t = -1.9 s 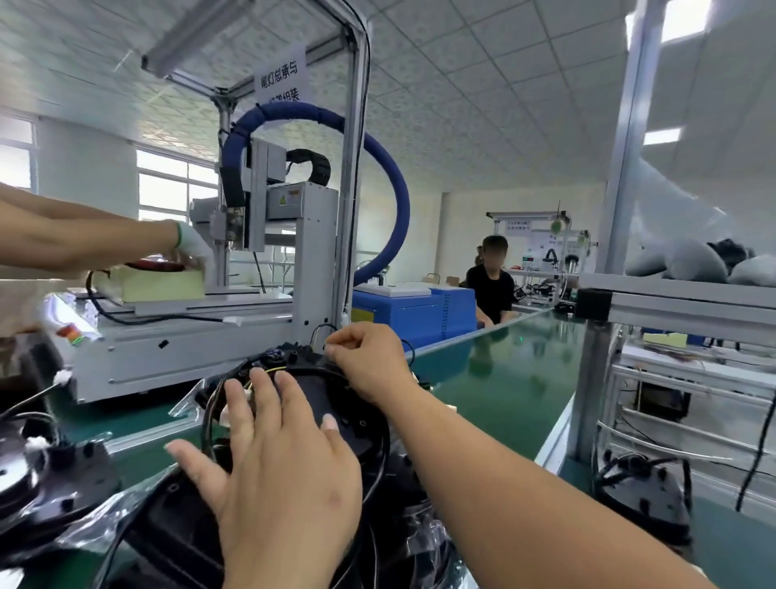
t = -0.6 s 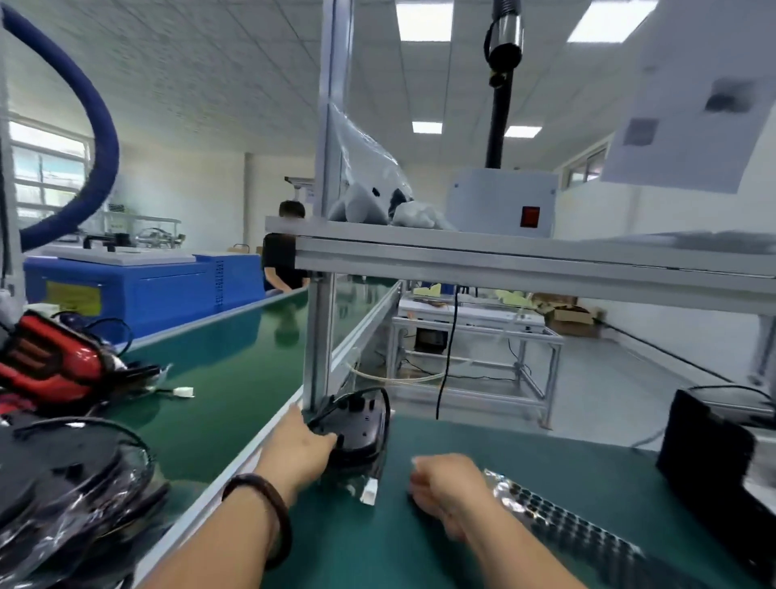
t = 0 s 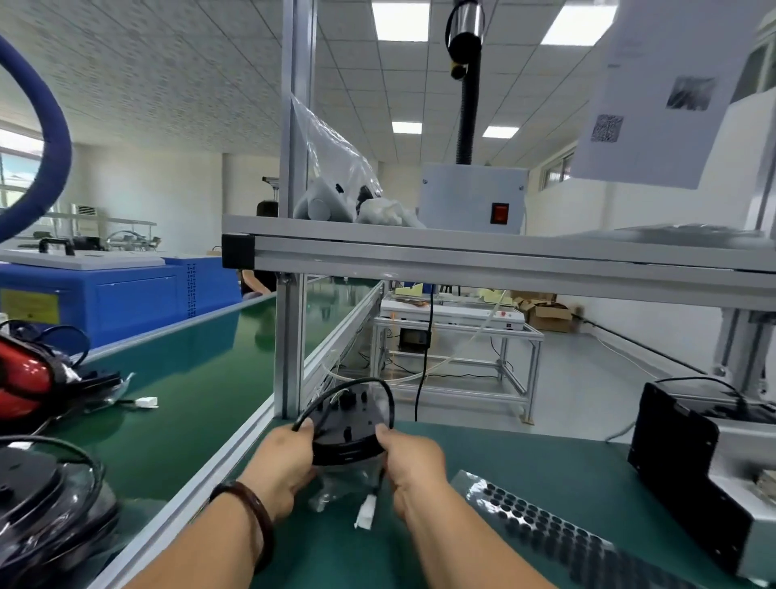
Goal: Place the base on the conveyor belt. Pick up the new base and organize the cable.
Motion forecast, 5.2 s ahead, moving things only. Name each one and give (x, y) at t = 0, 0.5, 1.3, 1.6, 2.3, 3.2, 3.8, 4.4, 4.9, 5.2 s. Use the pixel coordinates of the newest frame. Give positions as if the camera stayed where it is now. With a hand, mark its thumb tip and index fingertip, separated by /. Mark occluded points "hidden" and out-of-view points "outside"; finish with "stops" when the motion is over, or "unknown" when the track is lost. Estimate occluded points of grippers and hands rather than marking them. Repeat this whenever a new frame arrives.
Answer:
black oval base with cable: (347, 431) outside outside outside outside outside outside outside stops
left hand: (310, 420)/(326, 435) (455, 583)/(439, 553) (494, 460)/(484, 425) (497, 484)/(502, 476) (479, 509)/(495, 514) (495, 369)/(477, 316) (484, 352)/(480, 357) (467, 397)/(464, 410) (445, 402)/(446, 411) (515, 405)/(511, 343)
right hand: (374, 425)/(372, 435) outside (620, 429)/(610, 445) (616, 360)/(601, 375) (581, 534)/(555, 551) (532, 370)/(525, 377) (657, 439)/(652, 438) (733, 441)/(731, 440) (719, 468)/(719, 462) (683, 417)/(659, 421)

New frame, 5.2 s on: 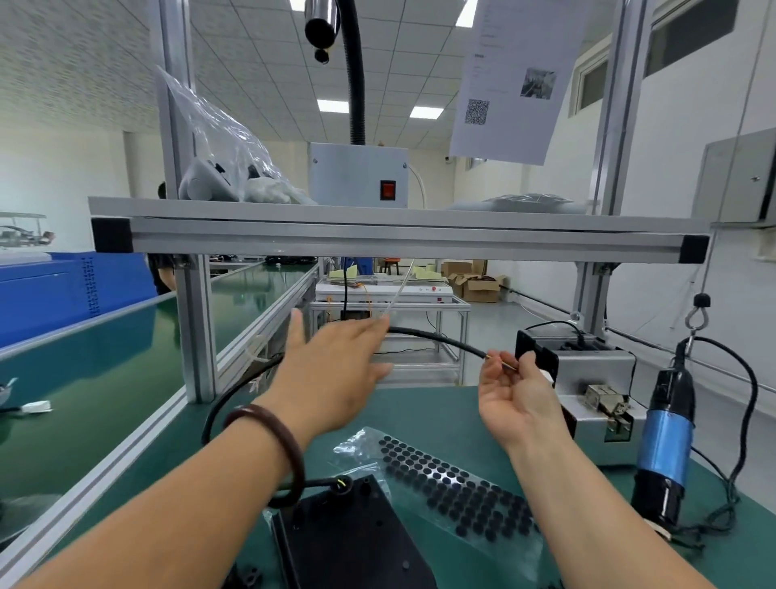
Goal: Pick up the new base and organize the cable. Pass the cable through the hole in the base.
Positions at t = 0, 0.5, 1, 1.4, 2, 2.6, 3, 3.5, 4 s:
black oval base with cable: (349, 543) (358, 561) (358, 558) (360, 565) outside outside outside outside outside
small black cable clamp: hidden hidden hidden hidden hidden hidden hidden (231, 567) (231, 492)
left hand: (388, 354)/(385, 303) (393, 340)/(393, 340) (346, 389)/(357, 355) (330, 476)/(342, 457) (334, 518)/(339, 517) (233, 575)/(237, 563) (221, 520)/(228, 530) (235, 563)/(233, 555) (238, 518)/(234, 486)
right hand: (525, 351)/(504, 355) (555, 337)/(536, 347) (513, 371)/(489, 365) (397, 427)/(390, 433) (356, 518)/(357, 518) (357, 522)/(358, 525) (357, 520)/(355, 523) (356, 522)/(357, 524) (333, 484)/(318, 465)

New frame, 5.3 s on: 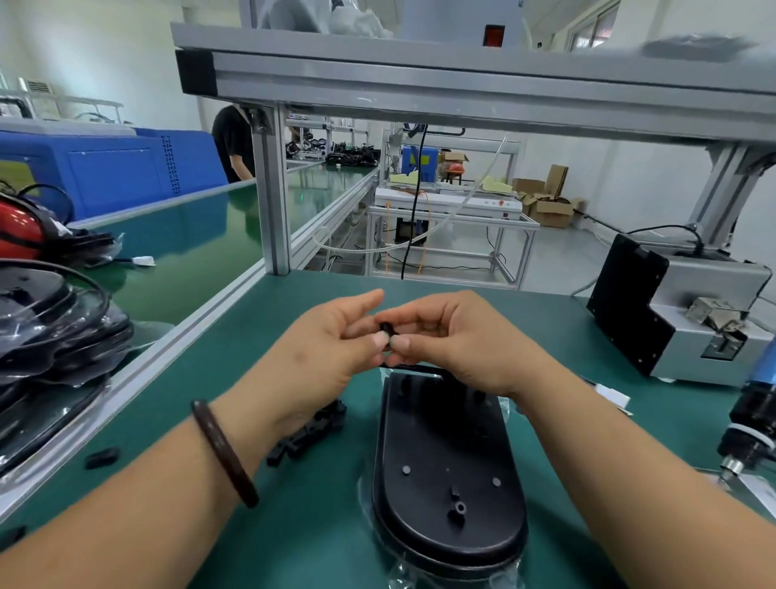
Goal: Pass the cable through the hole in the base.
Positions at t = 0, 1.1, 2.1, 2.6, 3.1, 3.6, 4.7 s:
small black cable clamp: (387, 332) (409, 320) (433, 357) (433, 357) (432, 365) (426, 373) (432, 380)
left hand: (384, 340)/(388, 289) (407, 309)/(405, 330) (426, 369)/(427, 365) (424, 371)/(429, 354) (424, 368)/(427, 358) (417, 369)/(422, 369) (435, 386)/(425, 377)
right hand: (393, 345)/(372, 320) (419, 323)/(407, 317) (432, 351)/(438, 352) (429, 352)/(438, 358) (433, 359)/(441, 364) (426, 366)/(431, 375) (587, 429)/(594, 432)

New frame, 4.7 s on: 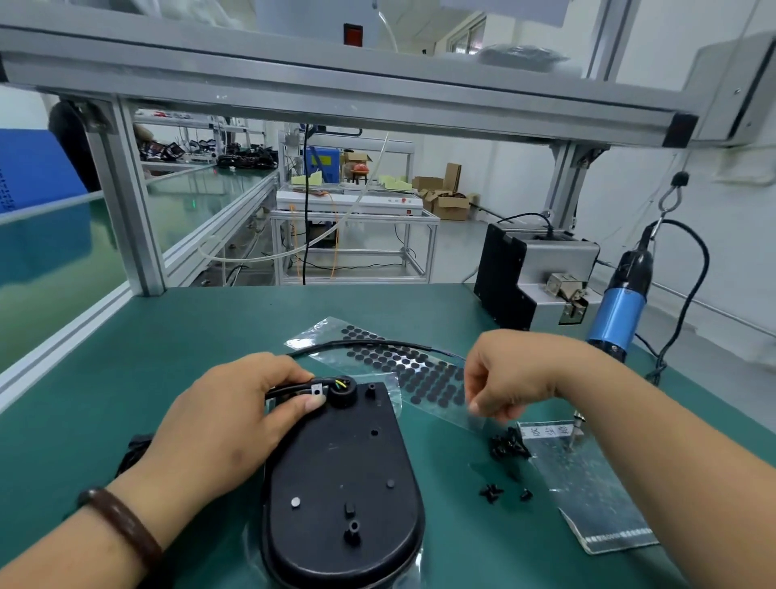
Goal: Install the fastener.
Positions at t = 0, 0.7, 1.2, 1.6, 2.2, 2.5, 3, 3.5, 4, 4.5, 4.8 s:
small black screw: hidden (489, 448) (345, 350) (321, 379) hidden hidden hidden (318, 382) stops
left hand: (320, 396)/(311, 387) (320, 392)/(317, 371) (320, 385)/(315, 378) (317, 382)/(317, 376) (317, 379)/(315, 378) (320, 378)/(317, 380) (320, 372)/(317, 384) (307, 388)/(325, 374) (300, 370)/(314, 370) (305, 363)/(313, 355) (302, 383)/(304, 377)
right hand: (471, 407)/(475, 409) (478, 439)/(490, 443) (342, 336)/(345, 348) (324, 363)/(324, 369) (318, 370)/(318, 376) (317, 373)/(320, 379) (327, 385)/(320, 386) (324, 378)/(317, 387) (331, 384)/(327, 392) (332, 380)/(331, 386) (332, 384)/(330, 392)

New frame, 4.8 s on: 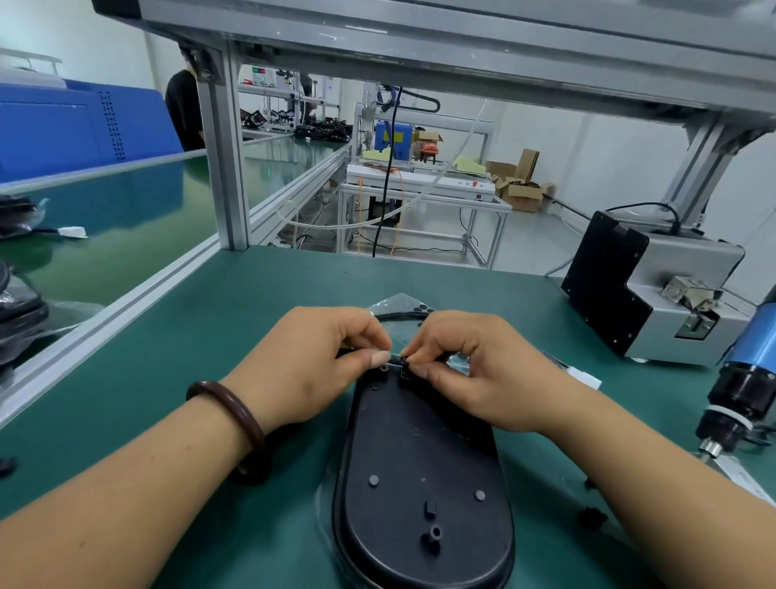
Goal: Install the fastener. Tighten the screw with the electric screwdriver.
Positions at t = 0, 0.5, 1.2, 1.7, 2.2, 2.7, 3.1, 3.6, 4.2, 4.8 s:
small black cable clamp: (395, 361) (401, 367) (407, 363) (395, 373) (398, 376) (409, 375) (406, 376) (412, 377) (408, 376) (405, 378)
small black screw: (404, 363) hidden hidden (399, 380) (402, 378) hidden hidden hidden hidden (408, 375)
blue and black electric screwdriver: (758, 341) (758, 341) (758, 341) (758, 341) (758, 341) (758, 341) (758, 341) (769, 338) outside (504, 182)
left hand: (386, 356)/(390, 351) (421, 387)/(437, 337) (419, 378)/(424, 364) (391, 367)/(406, 368) (408, 388)/(415, 374) (415, 386)/(421, 373) (417, 387)/(421, 382) (418, 394)/(427, 389) (419, 390)/(423, 385) (417, 384)/(410, 375)
right hand: (417, 363)/(416, 371) (415, 373)/(424, 385) (428, 372)/(415, 375) (418, 376)/(410, 379) (418, 378)/(411, 381) (435, 349)/(422, 339) (645, 217)/(642, 229) (727, 310)/(741, 339) (766, 206)/outside (445, 178)/(467, 159)

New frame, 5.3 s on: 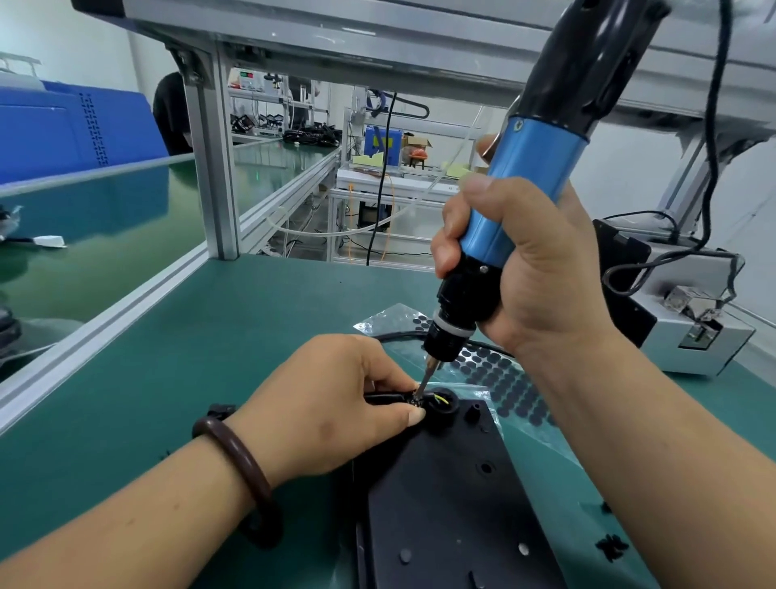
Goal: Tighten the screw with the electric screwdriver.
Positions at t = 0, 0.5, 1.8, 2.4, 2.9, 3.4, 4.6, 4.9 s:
small black cable clamp: (413, 400) (414, 399) (414, 402) (413, 409) (418, 405) (419, 405) (429, 414) (429, 414)
small black screw: (417, 397) (416, 397) (419, 401) (416, 407) (421, 406) (421, 406) (432, 413) (432, 413)
blue and black electric screwdriver: (519, 194) (502, 192) (475, 198) (460, 199) (469, 205) (466, 201) (762, 334) (732, 336)
left hand: (425, 407)/(420, 394) (425, 408)/(422, 393) (415, 376)/(426, 378) (410, 388)/(417, 404) (439, 424)/(438, 391) (439, 421)/(426, 401) (442, 449)/(451, 407) (440, 451)/(446, 403)
right hand: (456, 185)/(475, 165) (437, 190)/(455, 160) (422, 214)/(393, 161) (397, 247)/(395, 178) (401, 249)/(382, 170) (402, 244)/(401, 182) (716, 323)/(703, 324) (701, 320)/(689, 322)

